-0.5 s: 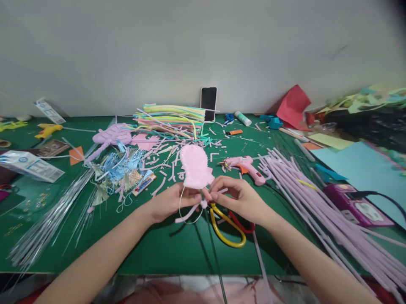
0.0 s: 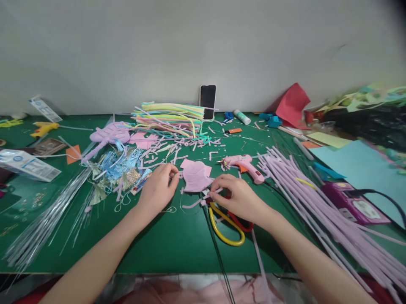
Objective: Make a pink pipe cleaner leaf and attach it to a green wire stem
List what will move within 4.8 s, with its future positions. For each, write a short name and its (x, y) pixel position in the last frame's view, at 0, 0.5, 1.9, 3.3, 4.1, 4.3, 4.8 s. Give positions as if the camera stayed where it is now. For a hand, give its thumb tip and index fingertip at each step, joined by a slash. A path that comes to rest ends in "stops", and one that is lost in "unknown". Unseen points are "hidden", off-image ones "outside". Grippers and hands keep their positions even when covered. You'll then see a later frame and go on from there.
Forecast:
pink pipe cleaner leaf on green wire stem: (196, 176) (196, 177) (193, 179) (194, 182) (194, 182) (194, 182) (193, 187)
pink pipe cleaner piece: (203, 201) (203, 200) (202, 198) (200, 204) (199, 204) (200, 206) (200, 216)
left hand: (180, 175)/(179, 175) (193, 206)/(191, 205) (202, 203)/(201, 196) (200, 203)/(199, 194) (200, 200)/(201, 186) (201, 201)/(202, 194) (193, 218)/(198, 221)
right hand: (211, 193)/(212, 197) (214, 194)/(216, 196) (210, 200)/(200, 204) (203, 207)/(203, 210) (202, 204)/(196, 201) (202, 205)/(203, 206) (211, 209)/(205, 215)

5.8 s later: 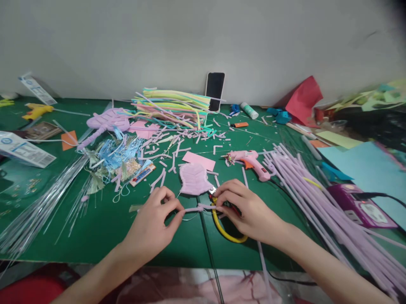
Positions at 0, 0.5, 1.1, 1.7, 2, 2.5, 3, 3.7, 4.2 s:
pink pipe cleaner leaf on green wire stem: (195, 180) (195, 179) (194, 185) (194, 189) (194, 189) (198, 186) (200, 181) (187, 172) (188, 168)
pink pipe cleaner piece: (200, 208) (200, 207) (202, 216) (202, 221) (202, 222) (207, 219) (206, 213) (206, 206) (208, 202)
left hand: (181, 208)/(182, 215) (196, 207)/(194, 210) (196, 212)/(197, 215) (193, 217)/(200, 218) (189, 220)/(198, 221) (191, 224)/(196, 212) (201, 209)/(197, 188) (204, 201)/(204, 199) (206, 193)/(206, 192)
right hand: (223, 204)/(218, 211) (207, 208)/(204, 207) (210, 213)/(204, 218) (214, 222)/(208, 225) (215, 221)/(209, 224) (217, 218)/(210, 222) (222, 212)/(211, 213) (220, 209)/(214, 211) (205, 209)/(203, 213)

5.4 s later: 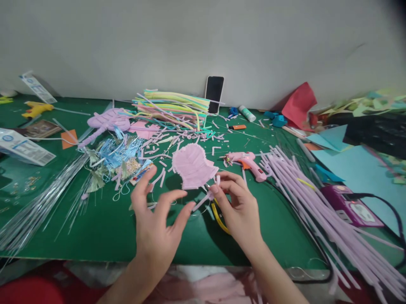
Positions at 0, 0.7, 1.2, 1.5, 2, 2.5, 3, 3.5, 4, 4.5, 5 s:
pink pipe cleaner leaf on green wire stem: (193, 166) (198, 169) (205, 153) (211, 145) (212, 147) (231, 145) (214, 163) (201, 161) (194, 161) (186, 160) (183, 163)
pink pipe cleaner piece: (209, 196) (209, 200) (214, 194) (211, 188) (211, 194) (213, 195) (201, 200) (193, 198) (187, 197) (184, 197) (182, 198)
left hand: (187, 201)/(186, 192) (199, 201)/(204, 207) (223, 208)/(220, 203) (220, 198)/(220, 199) (218, 201)/(219, 197) (216, 202)/(213, 199) (188, 189)/(193, 191) (196, 198)/(193, 203) (191, 194)/(188, 194) (188, 192)/(176, 184) (185, 192)/(166, 180)
right hand: (213, 187)/(211, 192) (215, 190)/(216, 195) (226, 185)/(221, 190) (218, 187)/(214, 190) (215, 192)/(210, 194) (216, 192)/(209, 201) (206, 198)/(203, 198) (198, 197)/(194, 197) (194, 198)/(188, 194) (222, 195)/(220, 188) (201, 204)/(200, 197)

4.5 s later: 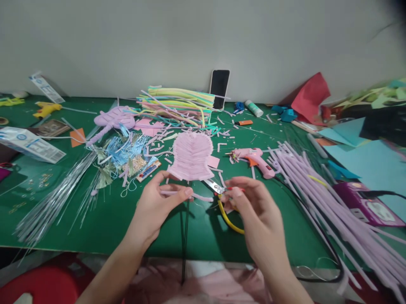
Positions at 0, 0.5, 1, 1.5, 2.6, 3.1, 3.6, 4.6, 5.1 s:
pink pipe cleaner leaf on green wire stem: (192, 157) (189, 160) (189, 161) (187, 163) (189, 163) (193, 164) (194, 162) (204, 160) (209, 161)
pink pipe cleaner piece: (190, 194) (188, 195) (188, 195) (186, 197) (187, 198) (189, 198) (188, 202) (195, 208) (198, 209)
left hand: (194, 188)/(181, 181) (191, 188)/(172, 177) (192, 190)/(174, 179) (189, 191)/(174, 186) (191, 191)/(176, 185) (192, 192)/(178, 188) (184, 191)/(179, 191) (175, 215)/(175, 211) (188, 217)/(191, 220)
right hand: (229, 192)/(227, 185) (207, 201)/(207, 194) (201, 210)/(200, 207) (189, 216)/(188, 214) (196, 211)/(189, 214) (197, 197)/(194, 198) (191, 225)/(192, 209) (193, 215)/(192, 206) (193, 213)/(194, 206)

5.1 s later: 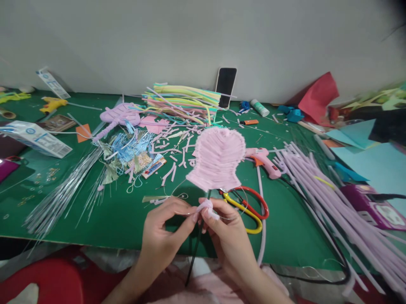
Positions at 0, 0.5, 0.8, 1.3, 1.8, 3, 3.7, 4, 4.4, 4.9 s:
pink pipe cleaner leaf on green wire stem: (217, 159) (217, 160) (217, 161) (216, 160) (214, 162) (211, 160) (208, 158) (210, 159) (215, 158) (215, 160)
pink pipe cleaner piece: (206, 206) (206, 205) (207, 204) (204, 204) (202, 207) (199, 207) (199, 204) (200, 203) (206, 201) (210, 189)
left hand: (195, 214)/(198, 217) (193, 223)/(199, 216) (192, 222)/(197, 216) (191, 222)/(197, 216) (196, 236)/(204, 219) (172, 210)/(162, 186) (198, 204)/(194, 204) (199, 203)/(196, 206) (203, 201)/(202, 204) (171, 173)/(166, 176)
right hand: (202, 210)/(201, 203) (202, 204)/(201, 199) (202, 207)/(205, 200) (206, 201)/(201, 202) (203, 200)/(201, 204) (201, 212)/(197, 203) (201, 206)/(200, 207) (202, 206)/(200, 210) (207, 203)/(203, 205) (215, 194)/(209, 192)

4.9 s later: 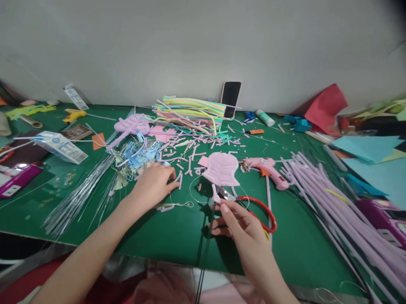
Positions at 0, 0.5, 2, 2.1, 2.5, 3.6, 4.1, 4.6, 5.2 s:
pink pipe cleaner leaf on green wire stem: (221, 170) (210, 176) (210, 176) (210, 176) (217, 181) (219, 188) (216, 183) (212, 183) (210, 184)
pink pipe cleaner piece: (216, 198) (204, 201) (204, 201) (204, 201) (208, 209) (210, 218) (209, 218) (205, 214) (204, 213)
short pink pipe cleaner scrap: (178, 177) (181, 171) (195, 198) (198, 199) (203, 201) (207, 212) (209, 213) (205, 208) (203, 207)
left hand: (177, 180)/(173, 183) (177, 172)/(178, 175) (189, 195)/(190, 180) (190, 193)/(191, 178) (193, 197)/(194, 195) (198, 209)/(200, 213) (200, 211)/(206, 214) (197, 205)/(203, 210) (197, 206)/(203, 209)
right hand: (221, 203)/(214, 201) (208, 215)/(204, 208) (217, 201)/(214, 204) (216, 201)/(213, 204) (217, 202)/(213, 204) (221, 216)/(213, 219) (222, 212)/(213, 215) (211, 214)/(204, 215) (209, 211)/(204, 212)

